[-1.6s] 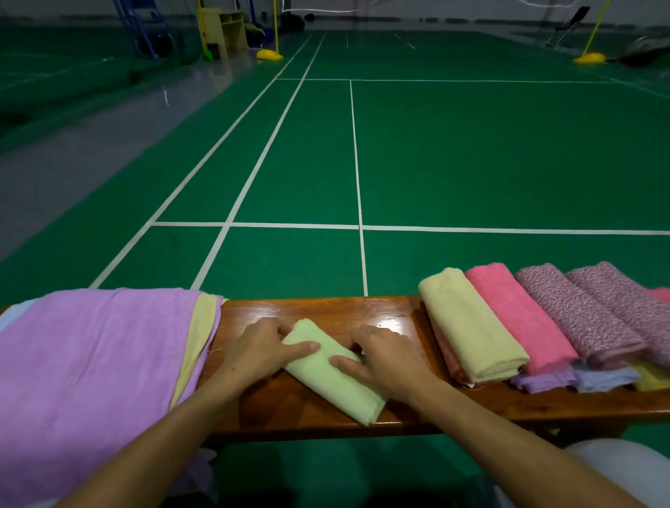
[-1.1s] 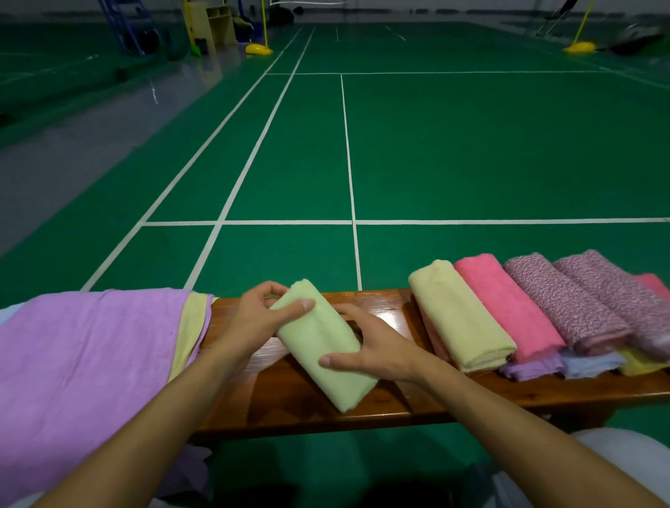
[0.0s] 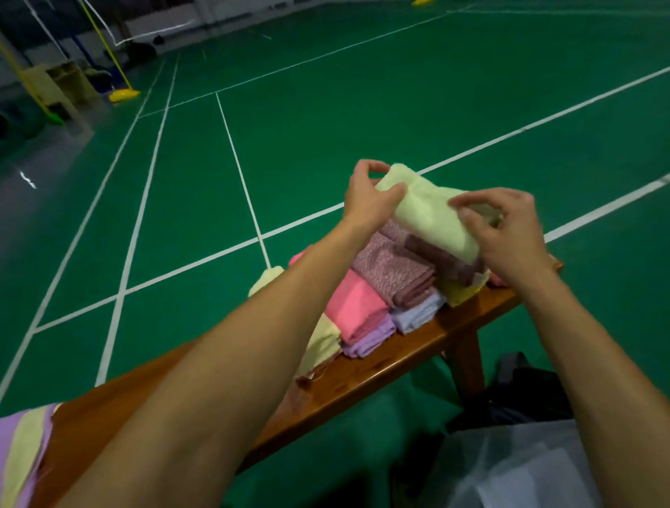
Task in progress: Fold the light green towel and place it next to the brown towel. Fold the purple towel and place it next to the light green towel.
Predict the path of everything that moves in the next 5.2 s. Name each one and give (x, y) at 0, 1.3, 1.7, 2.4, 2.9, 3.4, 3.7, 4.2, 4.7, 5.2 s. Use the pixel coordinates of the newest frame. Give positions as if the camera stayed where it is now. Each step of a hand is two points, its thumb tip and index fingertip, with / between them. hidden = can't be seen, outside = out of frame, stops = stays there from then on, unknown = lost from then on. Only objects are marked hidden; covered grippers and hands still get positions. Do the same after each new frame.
light green towel: (434, 213) (479, 204) stops
purple towel: (7, 450) (7, 450) (7, 450) outside (83, 478) (187, 427) (183, 433) (174, 436) (146, 426) (107, 359)
left hand: (401, 190)/(386, 172) (227, 310)/(229, 308) outside outside (46, 437)/(44, 433) (147, 412)/(145, 415) (82, 454)/(69, 450) (64, 443)/(65, 436) outside outside
right hand: (458, 210)/(450, 203) (270, 298)/(264, 291) outside outside (124, 368)/(119, 374) (227, 350)/(231, 348) (229, 370)/(224, 358) (206, 364)/(196, 359) (172, 313)/(168, 299) (113, 252)/(129, 197)

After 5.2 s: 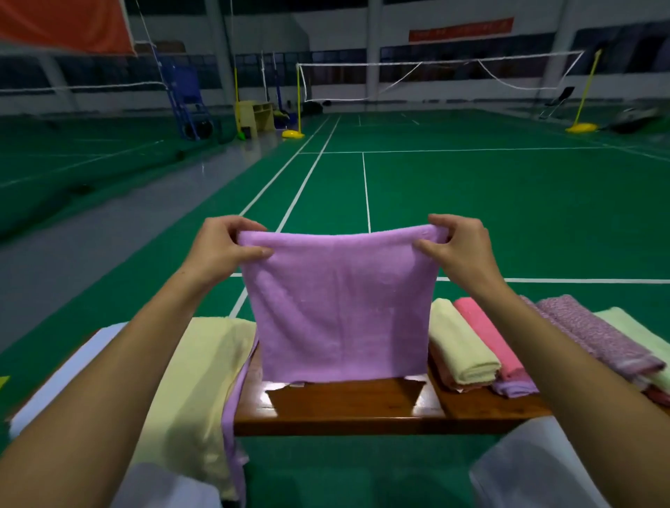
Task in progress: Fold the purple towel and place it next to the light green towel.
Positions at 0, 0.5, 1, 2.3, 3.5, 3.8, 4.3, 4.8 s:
purple towel: (340, 307) (331, 295) (336, 368) (330, 375) (311, 377) (296, 371) (299, 359) (342, 281)
left hand: (268, 255)/(263, 234) (253, 222)/(245, 235) (252, 260)/(246, 262) (341, 351)/(344, 347) (339, 332)/(339, 329) (326, 321)/(326, 319) (313, 315)/(301, 314) (322, 243)/(313, 231)
right hand: (415, 245)/(430, 220) (418, 240)/(438, 251) (403, 267)/(423, 277) (385, 363)/(400, 374) (375, 346)/(373, 352) (352, 332)/(351, 330) (365, 316)/(359, 312) (378, 244)/(372, 241)

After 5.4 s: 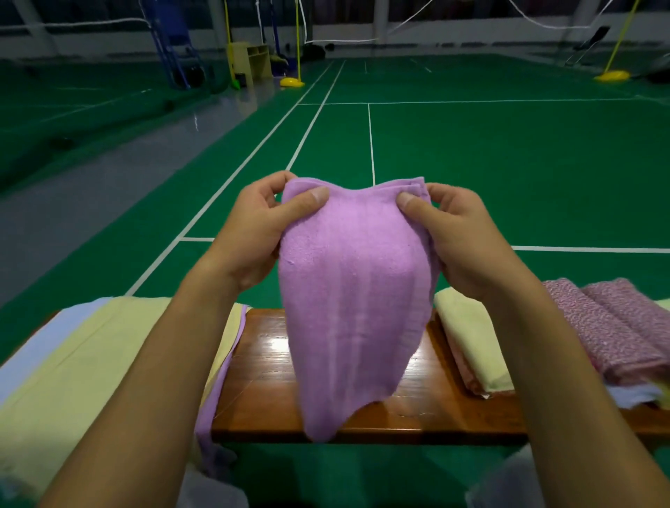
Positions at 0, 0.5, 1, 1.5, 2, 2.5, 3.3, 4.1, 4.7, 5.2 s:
purple towel: (356, 293) (351, 371) (354, 376) (350, 381) (352, 367) (349, 351) (354, 365) (355, 367) (350, 370) (355, 366)
left hand: (321, 199)/(313, 206) (327, 283)/(309, 288) (337, 286)/(330, 283) (327, 383)/(328, 374) (325, 394)/(318, 371) (327, 389)/(328, 373) (326, 357)/(326, 365) (321, 322)/(321, 327) (353, 363)/(348, 323) (334, 364)/(335, 334)
right hand: (401, 198)/(391, 206) (368, 283)/(375, 297) (376, 284)/(373, 277) (367, 392)/(368, 387) (370, 406)/(371, 381) (370, 388)/(372, 375) (368, 358)/(371, 367) (381, 318)/(401, 339) (351, 361)/(359, 328) (379, 364)/(376, 340)

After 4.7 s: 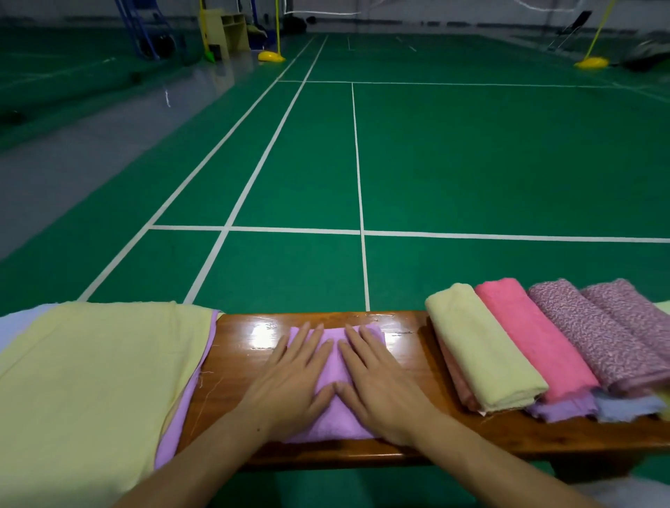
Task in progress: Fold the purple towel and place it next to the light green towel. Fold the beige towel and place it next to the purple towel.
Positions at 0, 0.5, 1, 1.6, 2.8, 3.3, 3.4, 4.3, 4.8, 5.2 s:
purple towel: (335, 383) (341, 379) (337, 366) (338, 365) (330, 373) (346, 387) (351, 382) (467, 322) (469, 319) (484, 321)
left hand: (339, 379)/(333, 332) (317, 383)/(318, 346) (295, 424)/(308, 379) (296, 356)/(294, 372) (309, 346)/(294, 336) (346, 353)/(329, 342) (358, 347)/(339, 336) (481, 297)/(462, 292) (468, 296)/(456, 283) (356, 354)/(348, 351)
right hand: (337, 378)/(345, 337) (369, 382)/(364, 351) (384, 419)/(368, 381) (379, 357)/(382, 369) (359, 371)/(363, 357) (339, 379)/(355, 328) (344, 394)/(362, 330) (520, 349)/(517, 332) (516, 339)/(522, 329) (405, 348)/(408, 339)

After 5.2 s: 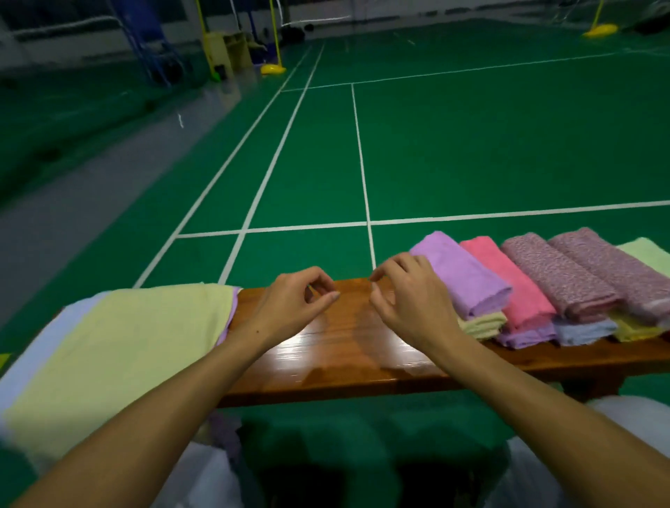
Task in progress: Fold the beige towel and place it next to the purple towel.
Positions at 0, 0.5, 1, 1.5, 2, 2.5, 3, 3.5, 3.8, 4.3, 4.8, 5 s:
beige towel: (120, 361) (120, 361) (125, 367) (162, 370) (312, 346) (309, 350) (303, 353) (302, 328) (281, 257) (274, 244) (286, 266) (282, 268)
left hand: (338, 296)/(332, 294) (152, 346)/(145, 343) (101, 349)/(103, 355) (164, 313)/(160, 317) (288, 323)/(284, 326) (256, 325)/(246, 309) (232, 324)/(232, 303) (195, 244)/(211, 237) (179, 200)/(187, 174) (172, 174)/(173, 162) (179, 202)/(172, 186) (166, 187)/(161, 185)
right hand: (375, 286)/(379, 282) (206, 333)/(220, 337) (191, 331)/(205, 338) (258, 282)/(262, 298) (360, 282)/(369, 294) (364, 305)/(364, 301) (370, 298)/(363, 294) (390, 227)/(388, 215) (400, 177)/(399, 153) (400, 155)/(407, 143) (410, 175)/(416, 161) (408, 171)/(419, 172)

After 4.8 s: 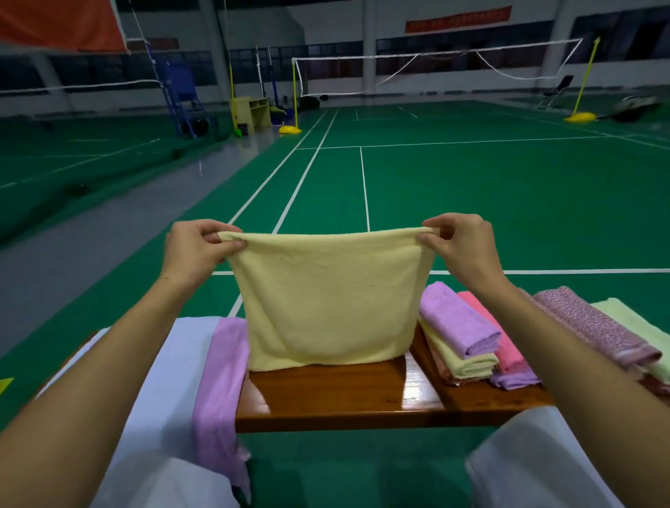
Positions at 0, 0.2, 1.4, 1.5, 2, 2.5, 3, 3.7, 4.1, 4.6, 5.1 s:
beige towel: (329, 299) (328, 299) (323, 371) (322, 371) (324, 376) (318, 375) (313, 375) (308, 373) (296, 368) (303, 356) (343, 273)
left hand: (243, 245)/(239, 233) (237, 234)/(234, 231) (259, 289)/(254, 308) (260, 291)/(255, 308) (290, 309)/(288, 310) (353, 350)/(368, 334) (335, 337)/(334, 340) (329, 337)/(315, 327) (319, 330)/(302, 322) (315, 317)/(297, 311) (309, 223)/(299, 211)
right hand: (421, 236)/(426, 226) (420, 234)/(428, 235) (373, 288)/(384, 294) (373, 290)/(383, 297) (377, 336)/(391, 327) (365, 363)/(365, 345) (371, 386)/(375, 382) (356, 341)/(356, 347) (340, 334)/(339, 335) (362, 312)/(355, 305) (371, 229)/(373, 234)

